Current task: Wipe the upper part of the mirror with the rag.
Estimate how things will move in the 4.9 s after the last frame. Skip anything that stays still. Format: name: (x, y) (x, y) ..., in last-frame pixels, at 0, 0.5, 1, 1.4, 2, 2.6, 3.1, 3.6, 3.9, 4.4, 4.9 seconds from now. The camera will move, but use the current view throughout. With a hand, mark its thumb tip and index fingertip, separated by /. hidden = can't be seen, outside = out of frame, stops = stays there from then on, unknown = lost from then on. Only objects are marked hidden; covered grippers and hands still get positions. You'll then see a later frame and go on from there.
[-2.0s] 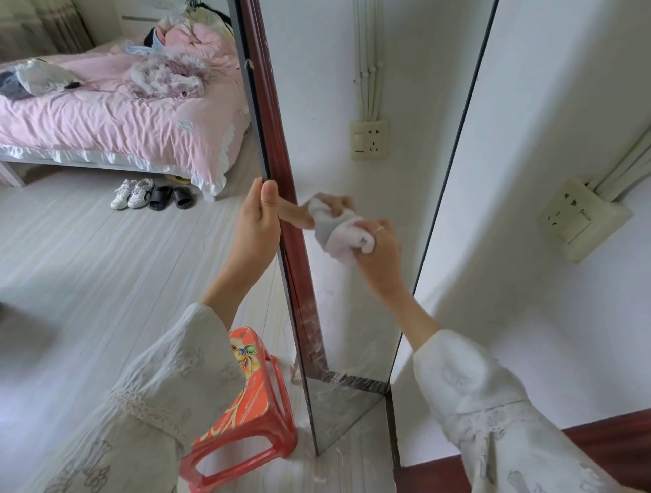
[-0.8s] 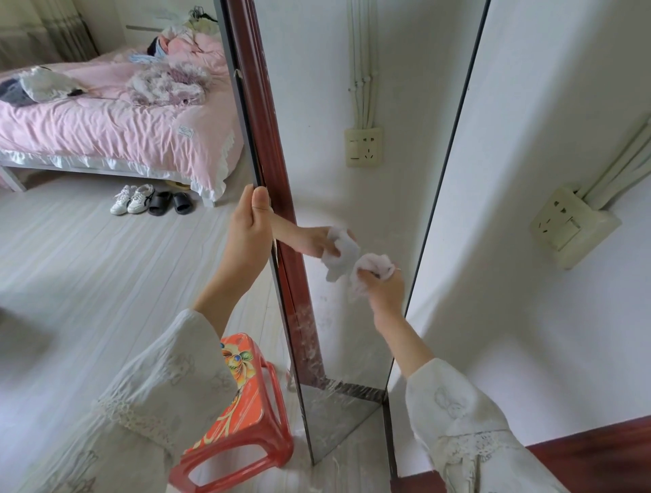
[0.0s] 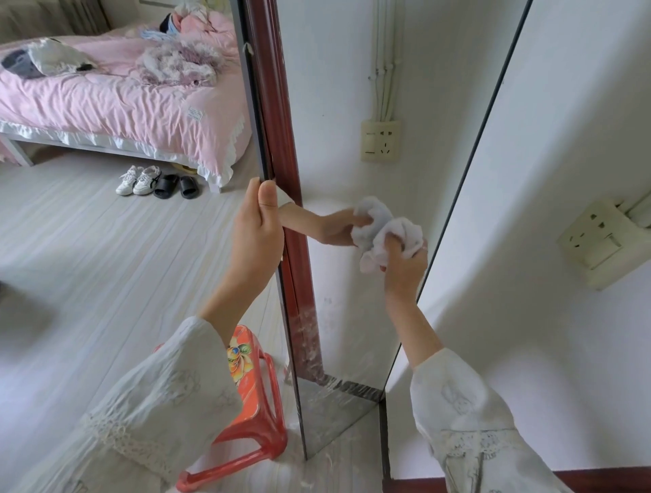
white rag: (396, 241) (403, 280) (363, 268) (382, 225) (417, 216) (407, 270) (410, 264) (447, 202) (415, 280) (442, 225) (427, 249)
right hand: (393, 234)/(396, 234) (404, 275)/(403, 276) (362, 269)/(365, 258) (381, 226)/(389, 211) (415, 222)/(426, 204) (413, 268)/(412, 260) (411, 267)/(402, 268) (450, 204)/(442, 202) (419, 283)/(417, 277) (437, 235)/(437, 240) (429, 255)/(423, 247)

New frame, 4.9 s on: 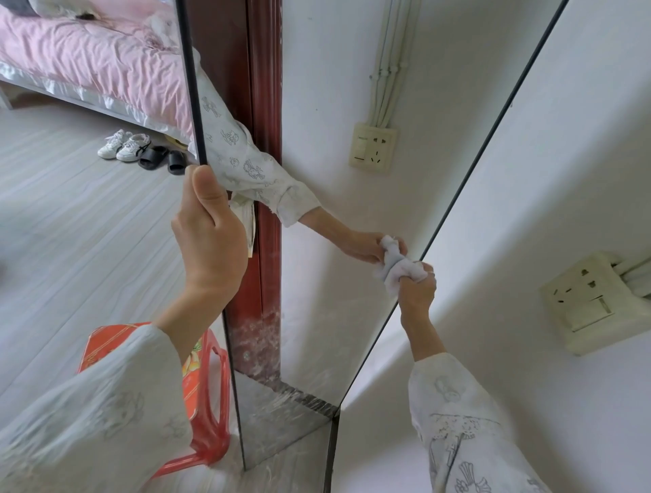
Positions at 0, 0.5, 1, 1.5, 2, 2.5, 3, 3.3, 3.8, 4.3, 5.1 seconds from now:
white rag: (404, 272) (368, 310) (306, 206) (302, 312) (267, 318) (322, 367) (313, 398) (300, 402) (300, 382) (313, 385) (286, 399)
left hand: (195, 171)/(224, 205) (197, 165)/(221, 200) (201, 164)/(218, 202) (205, 164)/(214, 206) (204, 163)/(204, 208) (218, 309)/(222, 299) (272, 388)/(285, 386) (261, 390)/(281, 378) (276, 369)/(276, 340) (301, 376)/(306, 345) (285, 393)/(292, 373)
right hand: (405, 279)/(400, 270) (372, 311)/(370, 300) (303, 204)/(311, 184) (305, 312)/(303, 301) (275, 318)/(274, 308) (320, 365)/(320, 360) (311, 377)/(313, 374) (301, 384)/(303, 377) (319, 357)/(305, 370) (331, 353)/(329, 354) (293, 386)/(287, 372)

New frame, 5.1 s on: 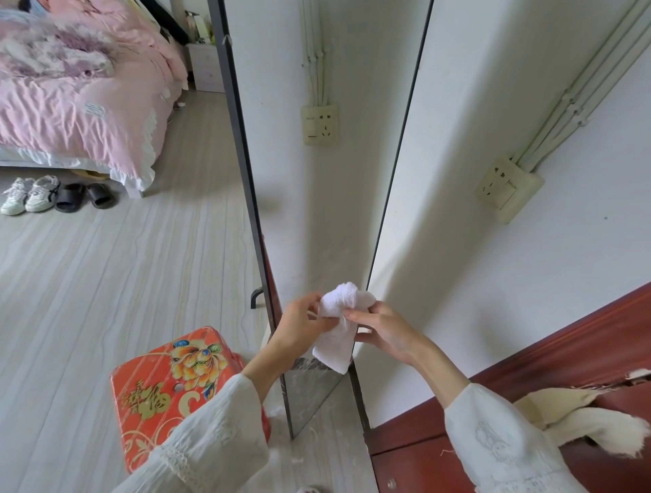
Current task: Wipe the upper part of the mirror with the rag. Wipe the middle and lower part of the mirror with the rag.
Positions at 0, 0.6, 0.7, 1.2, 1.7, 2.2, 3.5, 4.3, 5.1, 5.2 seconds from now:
white rag: (340, 321) (360, 332) (360, 336) (364, 274) (300, 210) (364, 222) (386, 242) (341, 247) (357, 292) (358, 271)
left hand: (339, 317)/(336, 304) (332, 314)/(356, 306) (332, 322)/(360, 314) (260, 278)/(247, 269) (262, 224)/(273, 212) (258, 225)/(265, 241) (256, 225)/(270, 241) (255, 225)/(270, 241) (258, 229)/(273, 243) (259, 229)/(271, 242)
right hand: (341, 311)/(332, 306) (360, 305)/(336, 312) (357, 322)/(339, 326) (356, 277)/(371, 256) (304, 216)/(297, 198) (362, 219)/(374, 212) (389, 238)/(399, 243) (340, 242)/(348, 243) (360, 287)/(369, 291) (360, 266)/(369, 267)

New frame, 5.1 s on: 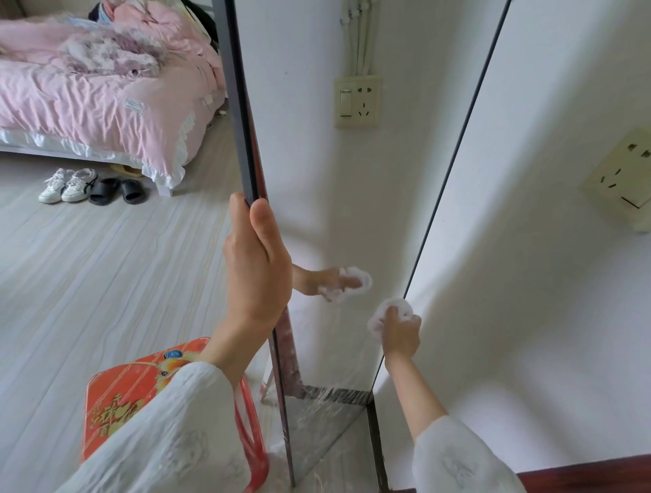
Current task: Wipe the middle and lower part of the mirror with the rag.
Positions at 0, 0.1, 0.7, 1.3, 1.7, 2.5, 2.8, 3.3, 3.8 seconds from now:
white rag: (390, 316) (394, 288) (350, 330) (332, 349) (302, 284) (303, 337) (316, 388) (369, 321) (381, 341)
left hand: (251, 199)/(272, 223) (253, 199)/(271, 222) (252, 197)/(271, 220) (258, 228)/(270, 258) (261, 246)/(284, 266) (269, 270)/(277, 291) (270, 301)/(274, 327) (269, 316)/(273, 344) (270, 347)/(280, 362)
right hand: (393, 309)/(405, 317) (398, 280)/(408, 284) (358, 317)/(366, 327) (332, 330)/(342, 337) (294, 274)/(307, 280) (299, 326)/(315, 326) (312, 372)/(324, 376) (369, 327)/(376, 308) (381, 337)/(391, 327)

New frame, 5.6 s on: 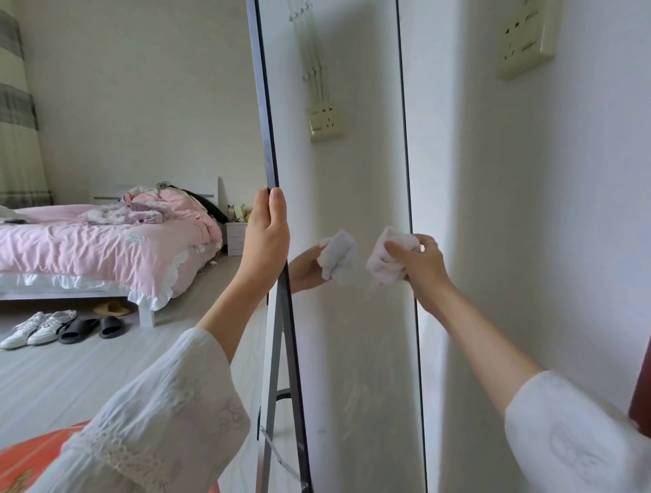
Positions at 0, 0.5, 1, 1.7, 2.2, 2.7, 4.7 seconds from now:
white rag: (391, 254) (367, 186) (378, 288) (368, 274) (365, 178) (392, 259) (353, 261)
right hand: (385, 246)/(400, 240) (371, 189)/(367, 178) (372, 285)/(369, 281) (354, 270)/(356, 270) (358, 169)/(355, 167) (380, 248)/(384, 253) (350, 265)/(345, 257)

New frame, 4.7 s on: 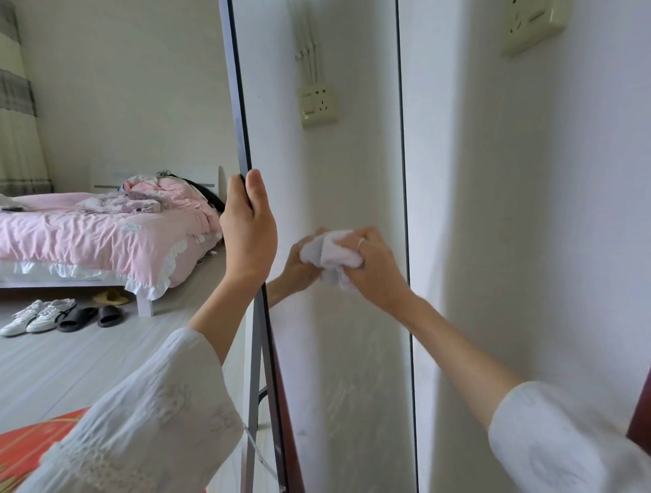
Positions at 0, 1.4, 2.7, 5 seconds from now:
white rag: (340, 254) (387, 174) (410, 312) (367, 282)
right hand: (337, 258)/(331, 250) (396, 177)/(395, 158) (405, 308)/(407, 296) (369, 298)/(362, 258)

